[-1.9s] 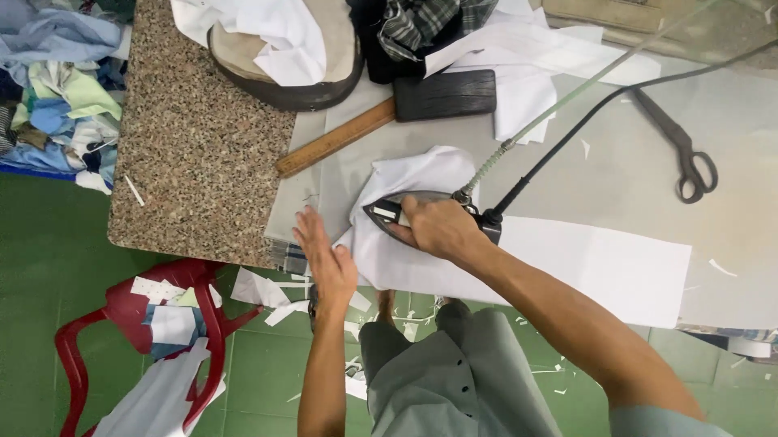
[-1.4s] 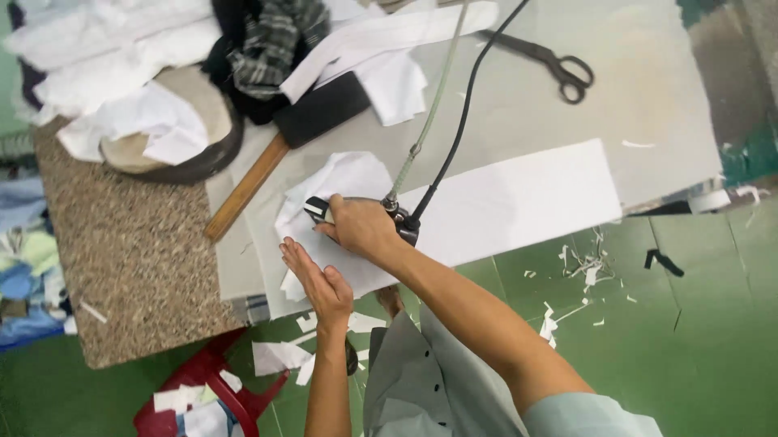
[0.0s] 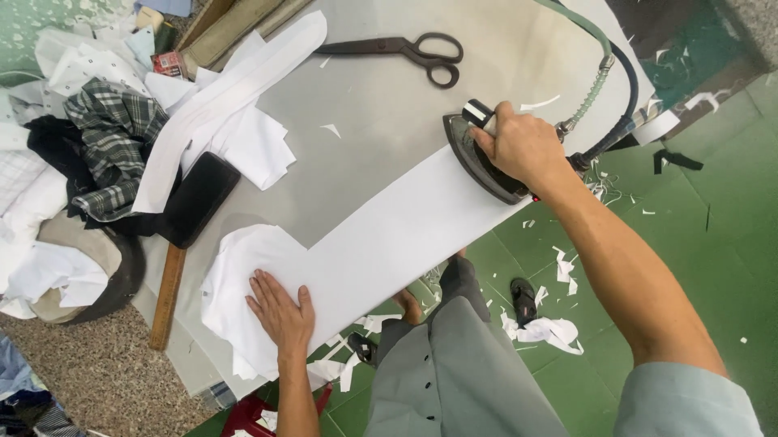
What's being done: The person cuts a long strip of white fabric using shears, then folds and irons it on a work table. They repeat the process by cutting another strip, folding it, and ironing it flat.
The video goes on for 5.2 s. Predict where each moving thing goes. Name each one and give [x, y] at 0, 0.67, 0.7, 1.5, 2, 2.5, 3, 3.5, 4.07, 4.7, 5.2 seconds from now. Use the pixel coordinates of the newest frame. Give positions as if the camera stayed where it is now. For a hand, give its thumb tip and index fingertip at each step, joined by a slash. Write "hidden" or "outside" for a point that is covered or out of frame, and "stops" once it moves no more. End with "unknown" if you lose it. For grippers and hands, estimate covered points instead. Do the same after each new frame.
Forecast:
steam iron: [498, 158] outside outside outside stops
wide white collar strip: hidden hidden hidden [175, 79] [175, 79] [200, 77] [187, 163] [418, 261] [406, 202] stops
narrow white strip with rounded end: [219, 100] [219, 100] [219, 100] [226, 105] [279, 137] [279, 137] [279, 137] [279, 137] [279, 137] [264, 100] [262, 145]
left hand: [302, 287]/[263, 271] [338, 260]/[297, 250] [345, 254]/[304, 243] [171, 203]/[133, 211] [240, 194]/[228, 186] [194, 108]/[203, 111] [279, 190]/[280, 193] [375, 277]/[366, 270] [325, 262]/[310, 272] [265, 203]/[264, 199] [385, 260]/[359, 250]
right hand: [475, 132]/[504, 122] outside outside [479, 79]/[491, 37] [420, 162]/[433, 129] [464, 180]/[478, 150] [438, 175]/[436, 108] [504, 242]/[483, 235] [489, 159]/[491, 115] [483, 196]/[479, 163] [485, 203]/[480, 172]

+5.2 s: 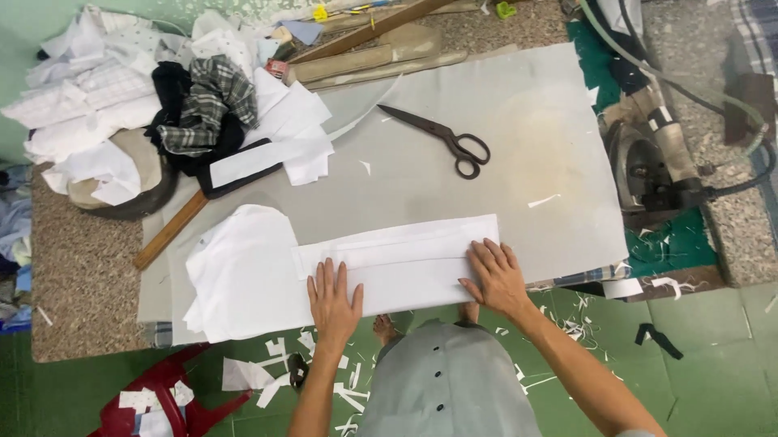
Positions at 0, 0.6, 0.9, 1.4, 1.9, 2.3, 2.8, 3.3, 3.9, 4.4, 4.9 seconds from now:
black tailor's shears: [445, 136] [445, 136] [445, 136] [445, 136] [445, 136] [444, 137] [541, 153] [567, 243] [533, 257] [500, 258] [481, 259]
left hand: [358, 283]/[342, 265] [367, 283]/[345, 262] [363, 285]/[345, 266] [352, 284]/[328, 264] [313, 280]/[284, 261] [342, 289]/[304, 284] [448, 299]/[419, 311] [504, 286]/[471, 285] [504, 289]/[468, 290] [521, 288]/[493, 284] [518, 290]/[493, 284]
right hand: [460, 278]/[468, 251] [466, 275]/[469, 247] [467, 274]/[471, 247] [466, 275]/[473, 245] [462, 277]/[470, 247] [477, 167]/[466, 141] [572, 187]/[562, 172] [611, 241]/[604, 250] [576, 262]/[578, 265] [538, 263]/[537, 265] [514, 260]/[516, 263]

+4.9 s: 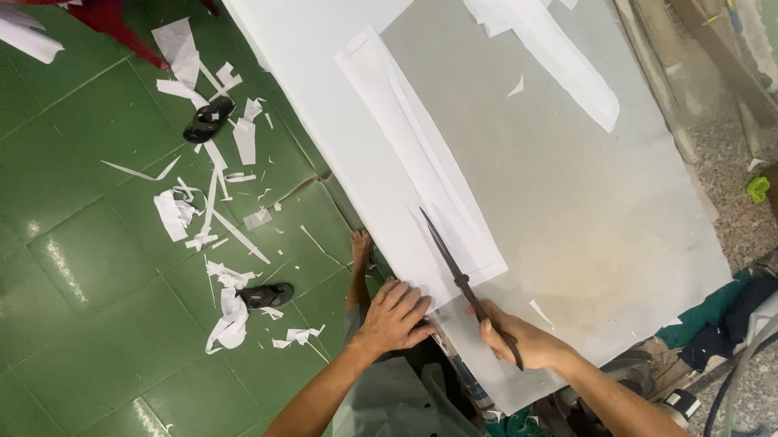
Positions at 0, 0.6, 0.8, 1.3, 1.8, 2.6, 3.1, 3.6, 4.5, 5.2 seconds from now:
black tailor's shears: [462, 282] [441, 241] [429, 221] [410, 185] [397, 161] [352, 94] [404, 147] [424, 148] [269, 43] [289, 38]
large white fabric piece: [340, 121] [340, 121] [340, 121] [340, 121] [340, 121] [340, 121] [343, 78] [308, 8] outside outside
left hand: [435, 331]/[427, 301] [421, 286]/[411, 266] [420, 276]/[410, 259] [414, 262]/[404, 254] [410, 258]/[400, 254] [408, 260]/[400, 256] [409, 262]/[402, 255] outside [303, 3]/outside outside
right hand: [480, 322]/[464, 318] [458, 281]/[452, 292] [445, 259]/[445, 277] [429, 234]/[429, 244] [419, 216]/[420, 226] [372, 144]/[394, 169] [421, 189]/[439, 226] [415, 205]/[402, 218] [235, 75]/[243, 103] [261, 70]/[249, 97]

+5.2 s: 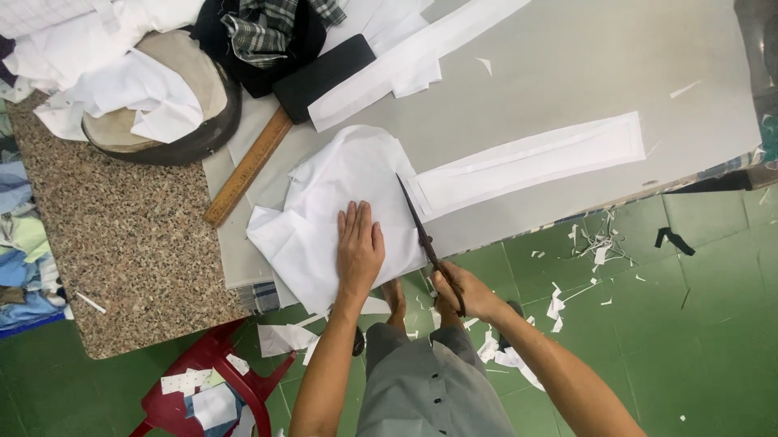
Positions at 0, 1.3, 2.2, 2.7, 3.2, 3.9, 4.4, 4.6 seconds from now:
black tailor's shears: [427, 242] [489, 146] [689, 99] [680, 226] [671, 190] [701, 167] [627, 96] [614, 92]
large white fabric piece: [340, 218] [340, 218] [325, 231] [323, 226] stops
left hand: [376, 223]/[368, 204] [472, 213]/[447, 198] [350, 194]/[335, 200] [451, 221]/[418, 195] [454, 217]/[424, 192] [456, 219]/[419, 195] [413, 201]/[399, 210] [400, 199]/[394, 208]
right hand: [432, 270]/[436, 285] [524, 154]/[539, 143] [683, 142]/[661, 161] [695, 260]/[645, 271] [667, 230]/[643, 243] [672, 196]/[659, 217] [623, 142]/[633, 128] [618, 133]/[625, 116]

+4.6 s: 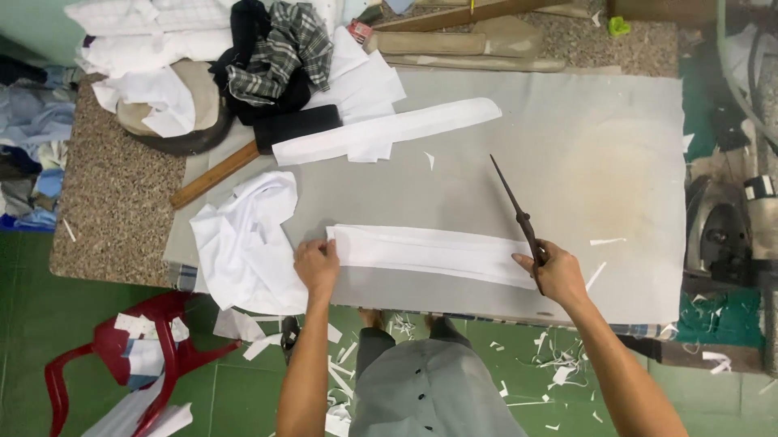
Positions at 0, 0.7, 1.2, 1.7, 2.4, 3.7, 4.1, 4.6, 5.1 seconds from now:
black tailor's shears: [524, 220] [554, 204] [544, 182] stops
large white fabric piece: [247, 245] [247, 245] [247, 245] [247, 245] [247, 245] [273, 236] [199, 233] [149, 147] [149, 147]
wide white collar strip: [432, 254] [442, 254] [408, 268] [109, 385] [241, 323] stops
narrow white strip with rounded end: [387, 129] [387, 129] [387, 129] [387, 129] [387, 129] [387, 129] [390, 128] [316, 217] [316, 216]
left hand: [329, 241]/[324, 247] [373, 239]/[364, 234] [376, 278]/[372, 270] [96, 406]/[100, 404] [147, 408]/[160, 412] [271, 237]/[266, 238] [66, 172]/[68, 177] [279, 207]/[291, 198] [254, 191]/[238, 185]
right hand: [515, 256]/[537, 244] [534, 237]/[566, 221] [435, 269]/[434, 215] [130, 365]/[138, 339] [115, 346]/[117, 316] [352, 189]/[352, 174] [351, 151]/[353, 119] [293, 222]/[291, 216] [486, 206]/[512, 192]

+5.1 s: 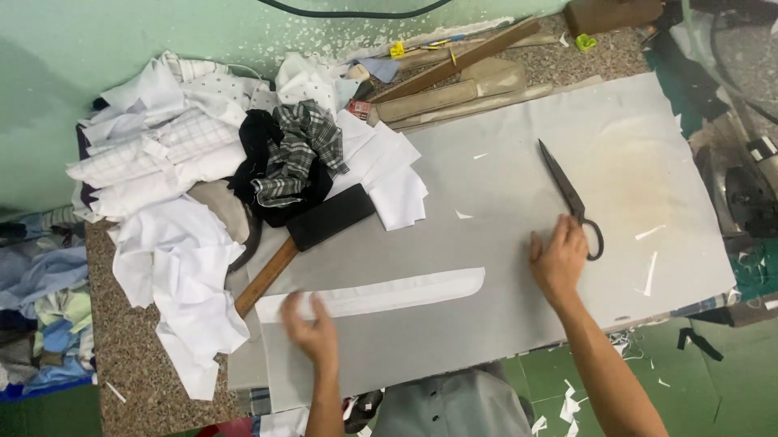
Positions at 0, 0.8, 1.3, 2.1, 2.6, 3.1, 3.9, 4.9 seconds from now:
steam iron: [744, 194] [744, 194] [744, 194] [750, 194] [640, 271] [457, 309] [438, 310] [542, 311]
narrow white strip with rounded end: [374, 296] [374, 296] [374, 296] [374, 296] [466, 310] [453, 308] stops
black rectangular pressing block: [331, 217] [331, 217] [331, 217] [331, 217] [331, 217] [331, 217] [328, 224] [427, 320]
left hand: [312, 296]/[297, 297] [400, 288]/[377, 275] [534, 289]/[522, 259] [590, 304]/[568, 280] [556, 343]/[507, 309] [365, 288]/[342, 273] [343, 238]/[341, 211] [449, 332]/[441, 304]
right hand: [532, 238]/[553, 219] [490, 291]/[491, 264] [744, 306]/[772, 296] [757, 173]/[764, 171] [649, 276]/[648, 243] [433, 329]/[449, 308] [416, 332]/[415, 304] [527, 337]/[530, 316]

